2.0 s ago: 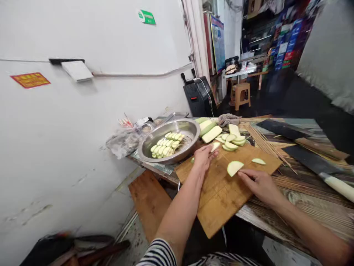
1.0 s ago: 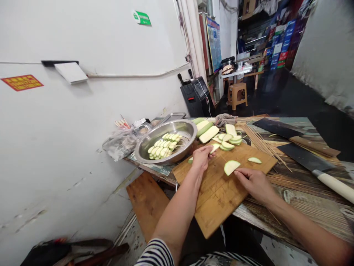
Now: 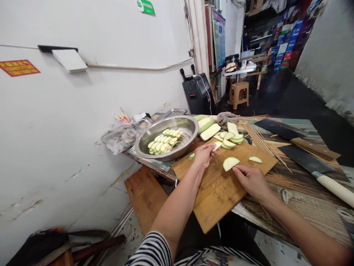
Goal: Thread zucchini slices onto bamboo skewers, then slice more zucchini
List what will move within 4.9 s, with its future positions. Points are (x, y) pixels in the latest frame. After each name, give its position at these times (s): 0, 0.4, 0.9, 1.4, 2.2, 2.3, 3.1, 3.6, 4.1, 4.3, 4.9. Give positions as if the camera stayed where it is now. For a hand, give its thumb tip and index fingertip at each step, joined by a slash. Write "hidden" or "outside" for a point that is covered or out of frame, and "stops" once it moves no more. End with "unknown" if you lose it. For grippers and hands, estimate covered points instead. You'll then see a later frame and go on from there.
bamboo skewer: (236, 169) (236, 169) (234, 168) (234, 165) (235, 164) (235, 163) (233, 164) (229, 164) (232, 162) (269, 145) (266, 148)
large half-moon zucchini slice: (231, 163) (230, 162) (230, 162) (229, 160) (230, 158) (230, 158) (228, 158) (224, 158) (226, 155) (268, 138) (265, 140)
half-moon zucchini slice: (217, 146) (217, 146) (217, 145) (216, 145) (223, 147) (223, 148) (221, 148) (218, 148) (222, 149) (268, 130) (264, 132)
left hand: (216, 144)/(216, 146) (216, 144)/(217, 146) (217, 144)/(217, 146) (217, 144)/(216, 145) (222, 147)/(221, 148) (222, 147)/(222, 148) (218, 142)/(222, 143) (216, 144)/(220, 144) (219, 143)/(224, 143) (229, 147)/(230, 142) (234, 144)/(233, 146)
right hand: (234, 169)/(230, 172) (233, 167)/(231, 173) (232, 169)/(233, 176) (231, 167)/(232, 174) (234, 166)/(233, 169) (234, 165)/(234, 169) (232, 166)/(230, 166) (231, 166)/(224, 165) (234, 163)/(229, 163) (267, 149)/(260, 147) (267, 151)/(258, 149)

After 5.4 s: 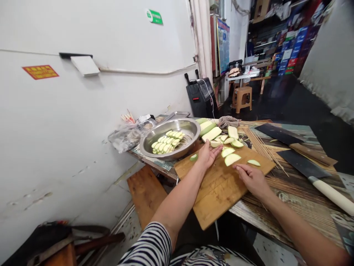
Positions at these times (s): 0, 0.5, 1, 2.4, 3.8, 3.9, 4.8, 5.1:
large half-moon zucchini slice: (232, 159) (230, 160) (232, 153) (227, 160) (232, 162) (233, 164) stops
half-moon zucchini slice: (227, 151) (225, 154) (227, 145) (223, 148) (225, 155) (226, 157) stops
half-moon zucchini slice: (216, 143) (214, 147) (210, 153) hidden (207, 144) stops
left hand: (209, 139)/(216, 141) (215, 147)/(210, 139) (232, 147)/(235, 151) (221, 143)/(228, 145) (205, 143)/(206, 140) stops
right hand: (237, 168)/(232, 167) (235, 169)/(232, 168) (233, 162)/(230, 166) (231, 167)/(227, 171) (237, 170)/(235, 173) (239, 170)/(236, 174) stops

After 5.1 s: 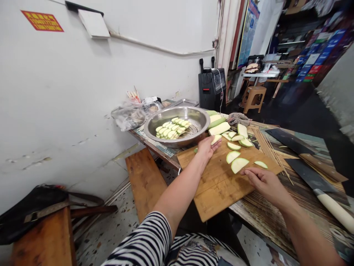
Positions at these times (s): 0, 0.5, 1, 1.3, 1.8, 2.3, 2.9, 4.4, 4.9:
bamboo skewer: (244, 171) (244, 172) (243, 172) (243, 172) (241, 172) (239, 171) (239, 170) (306, 159) (292, 158)
large half-moon zucchini slice: (239, 165) (239, 165) (239, 165) (239, 165) (236, 166) (235, 164) (235, 163) (310, 151) (293, 150)
half-moon zucchini slice: (233, 157) (232, 156) (232, 156) (232, 157) (230, 157) (231, 156) (230, 155) (316, 142) (296, 141)
half-moon zucchini slice: (216, 139) (216, 139) (216, 139) (217, 139) (219, 140) (221, 141) (221, 142) (320, 133) (298, 134)
left hand: (214, 136)/(216, 135) (214, 136)/(216, 135) (214, 136)/(216, 135) (216, 135)/(217, 135) (218, 137)/(218, 137) (220, 138)/(222, 139) (220, 139)/(223, 138) (232, 150)/(235, 145) (238, 149)/(240, 145)
right hand: (245, 171)/(240, 175) (245, 172)/(240, 175) (245, 172)/(240, 176) (244, 172)/(240, 177) (241, 173)/(237, 176) (238, 171)/(234, 175) (237, 172)/(235, 175) (306, 157)/(295, 158) unknown

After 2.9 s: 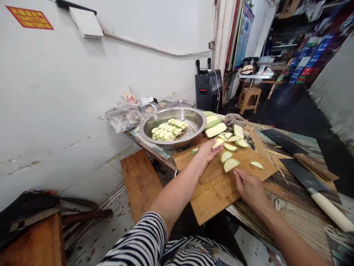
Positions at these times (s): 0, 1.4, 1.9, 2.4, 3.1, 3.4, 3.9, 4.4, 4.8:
bamboo skewer: (235, 171) (300, 159) (286, 159) (274, 158) (248, 160) (247, 160) (251, 163) (244, 164) (244, 166)
large half-moon zucchini slice: (231, 164) (303, 151) (288, 151) (274, 151) (246, 153) (246, 152) (249, 157) (242, 157) (242, 158)
half-moon zucchini slice: (226, 156) (309, 142) (290, 142) (275, 142) (245, 143) (244, 142) (247, 146) (239, 147) (240, 148)
half-moon zucchini slice: (218, 143) (312, 134) (292, 134) (275, 135) (242, 135) (243, 134) (244, 138) (235, 138) (235, 140)
left hand: (216, 140)/(219, 139) (229, 151)/(232, 146) (234, 150)/(236, 146) (230, 124)/(232, 123) (248, 145)/(248, 145) (249, 146)/(249, 146) (251, 151)/(251, 152) (240, 137)/(243, 140) (241, 143)/(243, 144)
right hand: (233, 173)/(231, 176) (299, 157)/(289, 158) unknown

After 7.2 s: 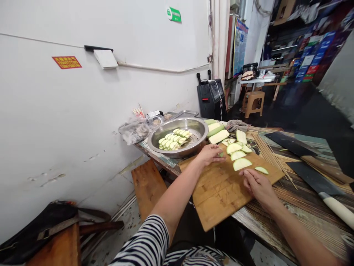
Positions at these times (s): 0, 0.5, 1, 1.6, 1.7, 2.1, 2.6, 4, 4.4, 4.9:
bamboo skewer: (244, 171) (245, 171) (243, 171) (240, 177) stops
large half-moon zucchini slice: (242, 164) (242, 165) (240, 165) (236, 171) stops
half-moon zucchini slice: (238, 155) (238, 156) (235, 156) (230, 163) stops
half-moon zucchini slice: (234, 148) (234, 149) (231, 149) (226, 156) stops
left hand: (224, 150)/(223, 148) (231, 152)/(229, 149) (214, 144)/(217, 143) (214, 145)/(215, 144) (214, 145)/(216, 144) (214, 145)/(215, 144) (215, 145)/(215, 143) (215, 144)/(214, 143) (215, 144)/(215, 143) (219, 144)/(220, 144)
right hand: (243, 171)/(240, 175) (243, 171)/(241, 175) (241, 174)/(239, 176) (237, 177)/(238, 183) stops

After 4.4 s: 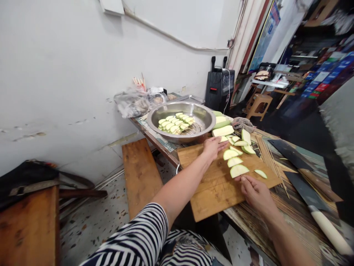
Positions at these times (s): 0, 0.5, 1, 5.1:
small zucchini slice: (223, 139) (228, 141) (234, 145) hidden
left hand: (221, 138)/(221, 137) (226, 139)/(227, 139) (232, 142)/(233, 142) (232, 144)/(232, 143)
right hand: (240, 177)/(235, 180) (239, 177)/(235, 180) (240, 175)/(236, 179) (251, 174)/(246, 169)

